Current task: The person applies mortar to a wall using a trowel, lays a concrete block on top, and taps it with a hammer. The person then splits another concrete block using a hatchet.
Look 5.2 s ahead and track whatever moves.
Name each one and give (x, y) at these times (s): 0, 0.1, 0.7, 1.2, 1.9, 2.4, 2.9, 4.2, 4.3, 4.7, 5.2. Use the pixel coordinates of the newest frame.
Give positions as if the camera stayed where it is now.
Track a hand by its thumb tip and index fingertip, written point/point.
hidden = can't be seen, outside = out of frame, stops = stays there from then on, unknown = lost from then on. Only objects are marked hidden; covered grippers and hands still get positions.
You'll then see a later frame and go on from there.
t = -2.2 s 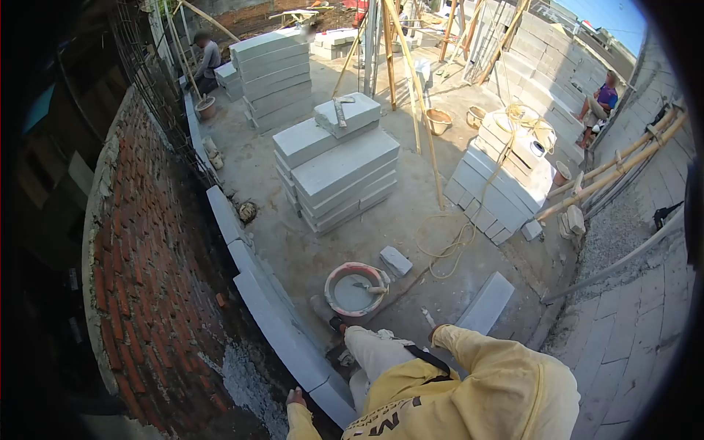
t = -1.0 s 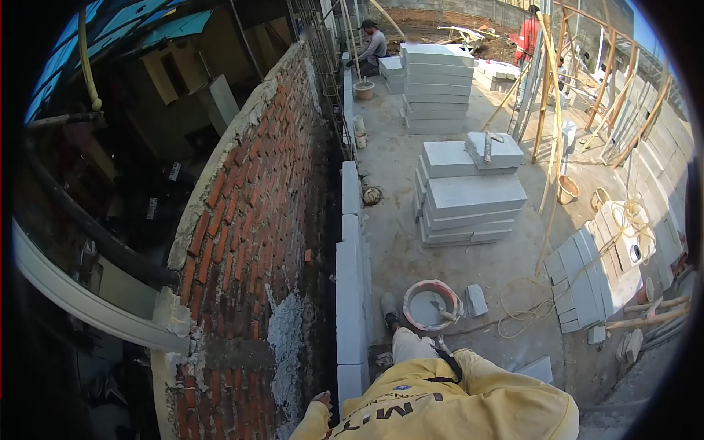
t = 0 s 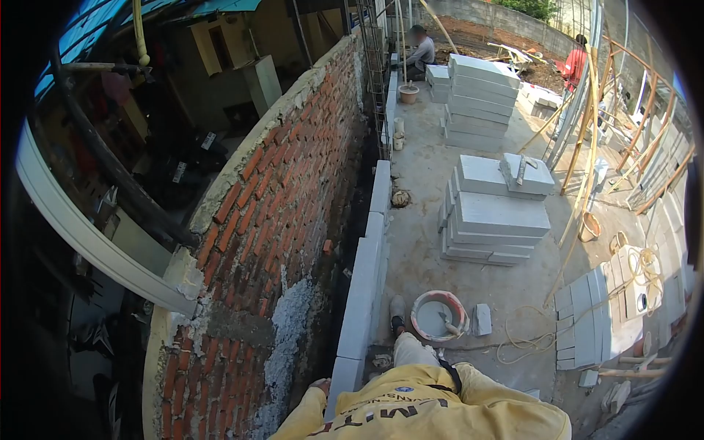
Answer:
hammer with wooden handle: (442, 355) (442, 355) (441, 356) (453, 361) (453, 323) (457, 284) (446, 281) stops
red mortar bucket: (439, 317) (439, 317) (439, 317) (439, 317) (439, 317) (439, 317) (439, 316) (423, 235) (419, 225) (411, 204) (413, 217)
mortar trowel: (448, 323) (448, 323) (448, 323) (448, 323) (448, 323) (448, 323) (448, 323) (430, 243) (424, 233) (416, 211) (419, 227)
left hand: (332, 381)/(328, 380) (332, 383)/(328, 382) (331, 386)/(329, 387) (328, 391)/(328, 395) (325, 399)/(320, 402) (396, 265)/(389, 271) (366, 289)/(360, 294) (346, 320)/(347, 323) (350, 308)/(351, 311) (361, 292)/(363, 297) (421, 248)/(409, 251)
right hand: (420, 372)/(424, 372) (421, 372)/(424, 372) (430, 374)/(433, 374) (454, 382)/(455, 385) (459, 317)/(467, 319) (461, 283)/(466, 283) (455, 325)/(468, 328) (436, 237)/(436, 244) (433, 225)/(434, 232) (420, 207)/(419, 211) (419, 226)/(423, 229)

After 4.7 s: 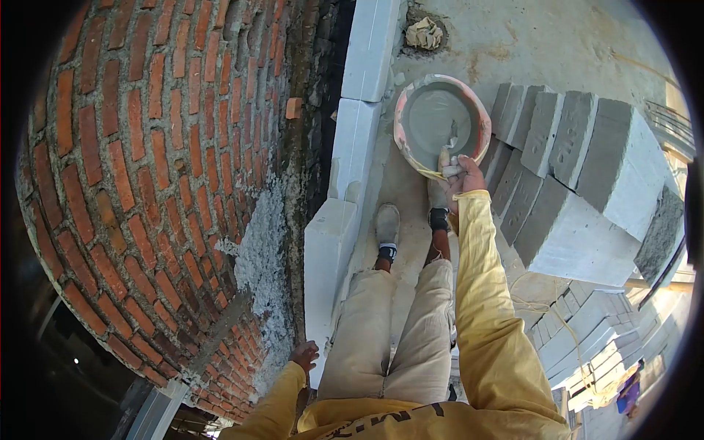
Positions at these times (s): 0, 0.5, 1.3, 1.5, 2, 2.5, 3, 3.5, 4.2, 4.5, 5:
mortar trowel: (450, 146) (451, 142) (447, 175) (409, 176) (358, 139) (348, 57) (367, 23) (337, 100) (447, 131) (449, 139) outside
left hand: (313, 345)/(315, 347) (415, 306)/(396, 286) (421, 306)/(407, 288) (420, 309)/(407, 291) (421, 307)/(409, 291) (425, 302)/(413, 287) (430, 298)/(417, 285) (430, 299)/(418, 284) (420, 305)/(411, 289) stops
right hand: (463, 156)/(459, 155) (451, 157)/(459, 157) (445, 214)/(454, 206) (427, 217)/(436, 196) (397, 140)/(380, 130) (374, 60)/(364, 56) (369, 29)/(377, 38) (346, 108)/(356, 111) (439, 151)/(449, 150) (460, 167)/(457, 165) (427, 22)/(432, 6)

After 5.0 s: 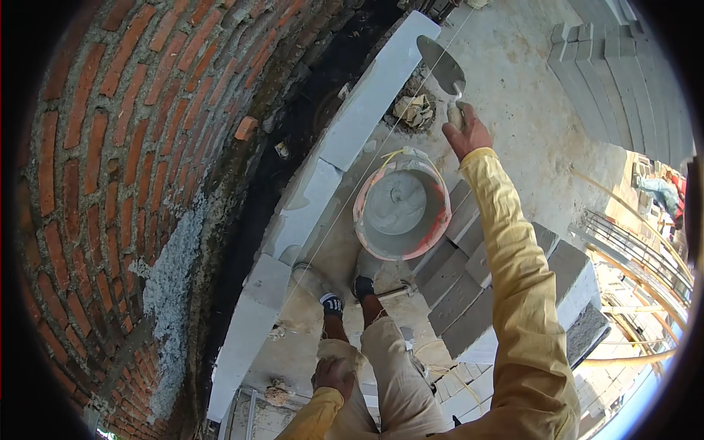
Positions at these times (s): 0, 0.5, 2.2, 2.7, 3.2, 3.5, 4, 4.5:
mortar trowel: (447, 77) (392, 59) (404, 211) (414, 195) (397, 106) (380, 126) (362, 162) (353, 181)
right hand: (448, 123)/(458, 107) (423, 83)/(416, 72) (391, 234)/(401, 231) (401, 231)/(402, 231) (368, 145)/(383, 137) (349, 160)/(371, 158) (334, 197)/(350, 191) (341, 217)/(344, 210)

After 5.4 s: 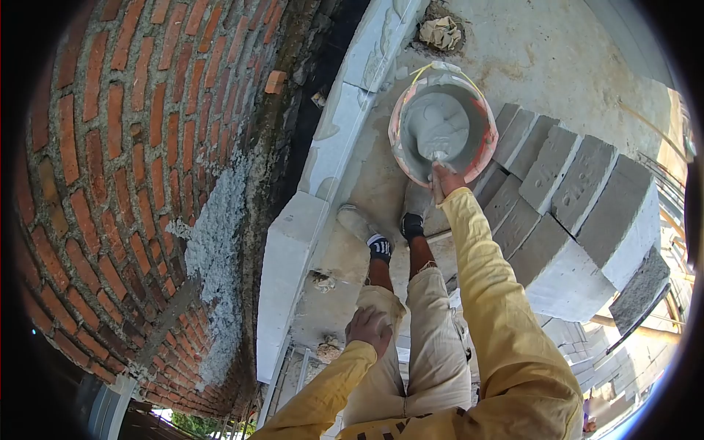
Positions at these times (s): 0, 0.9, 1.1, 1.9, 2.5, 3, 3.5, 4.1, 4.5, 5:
mortar trowel: (436, 140) (350, 171) (348, 181) (373, 191) (452, 136) (440, 177) (429, 3) outside (402, 38) (416, 78)
right hand: (432, 163)/(431, 167) (332, 211)/(350, 199) (335, 224)/(352, 211) (385, 222)/(391, 209) (442, 158)/(453, 159) (435, 212)/(435, 204) (412, 37)/(421, 34) outside (378, 74)/(403, 70) (397, 123)/(413, 119)

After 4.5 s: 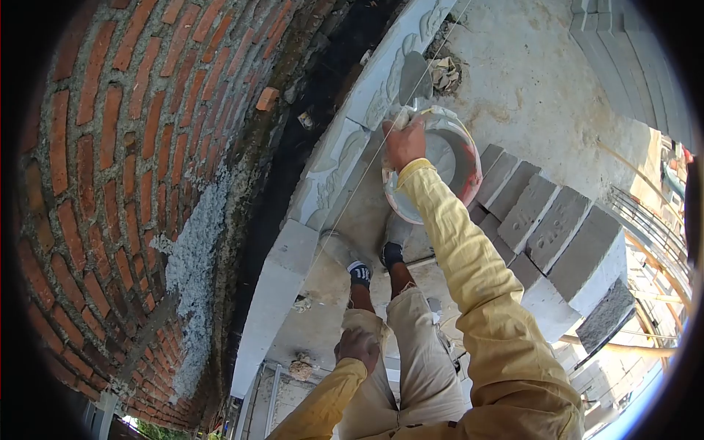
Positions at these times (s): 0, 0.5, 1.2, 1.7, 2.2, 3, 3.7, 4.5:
mortar trowel: (414, 87) (422, 122) (438, 190) (331, 234) (317, 248) (432, 210) (402, 229) (422, 223)
left hand: (375, 347)/(369, 335) (369, 353)/(363, 340) (363, 355)/(358, 341) (362, 355)/(358, 342) (361, 355)/(358, 343) (366, 354)/(361, 342) (365, 353)/(359, 340) (346, 352)/(341, 337)
right hand: (387, 120)/(408, 117) (398, 168)/(412, 164) (424, 219)/(426, 219) (349, 279)/(352, 261) (338, 287)/(336, 268) (421, 256)/(434, 242) (400, 278)/(405, 265) (406, 269)/(422, 256)

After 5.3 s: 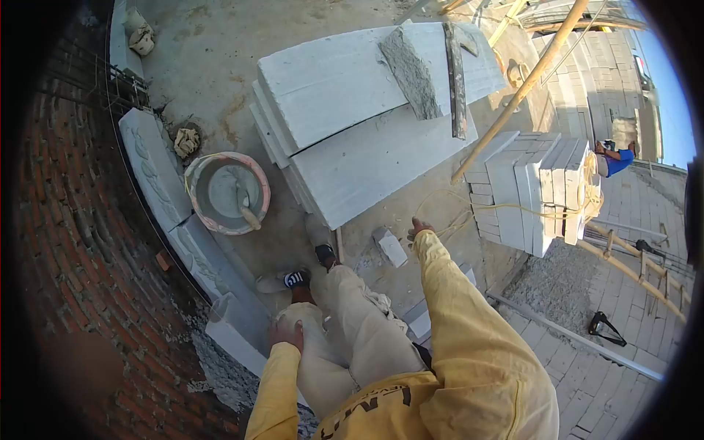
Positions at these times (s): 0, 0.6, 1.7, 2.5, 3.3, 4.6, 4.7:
long pale grey concrete block: (385, 159) (387, 168) (400, 165) (400, 190) (379, 207) (111, 293) (109, 287)
left hand: (299, 322)/(283, 315) (298, 185)/(315, 181) (298, 178)/(307, 192) (316, 213)/(297, 224) (409, 204)/(419, 172) (127, 339)/(76, 321) (119, 324)/(74, 306)
right hand: (410, 217)/(413, 221) (470, 127)/(476, 137) (491, 132)/(483, 136) (402, 177)/(384, 179) (402, 198)/(383, 199) (139, 275)/(146, 296) (135, 267)/(144, 287)

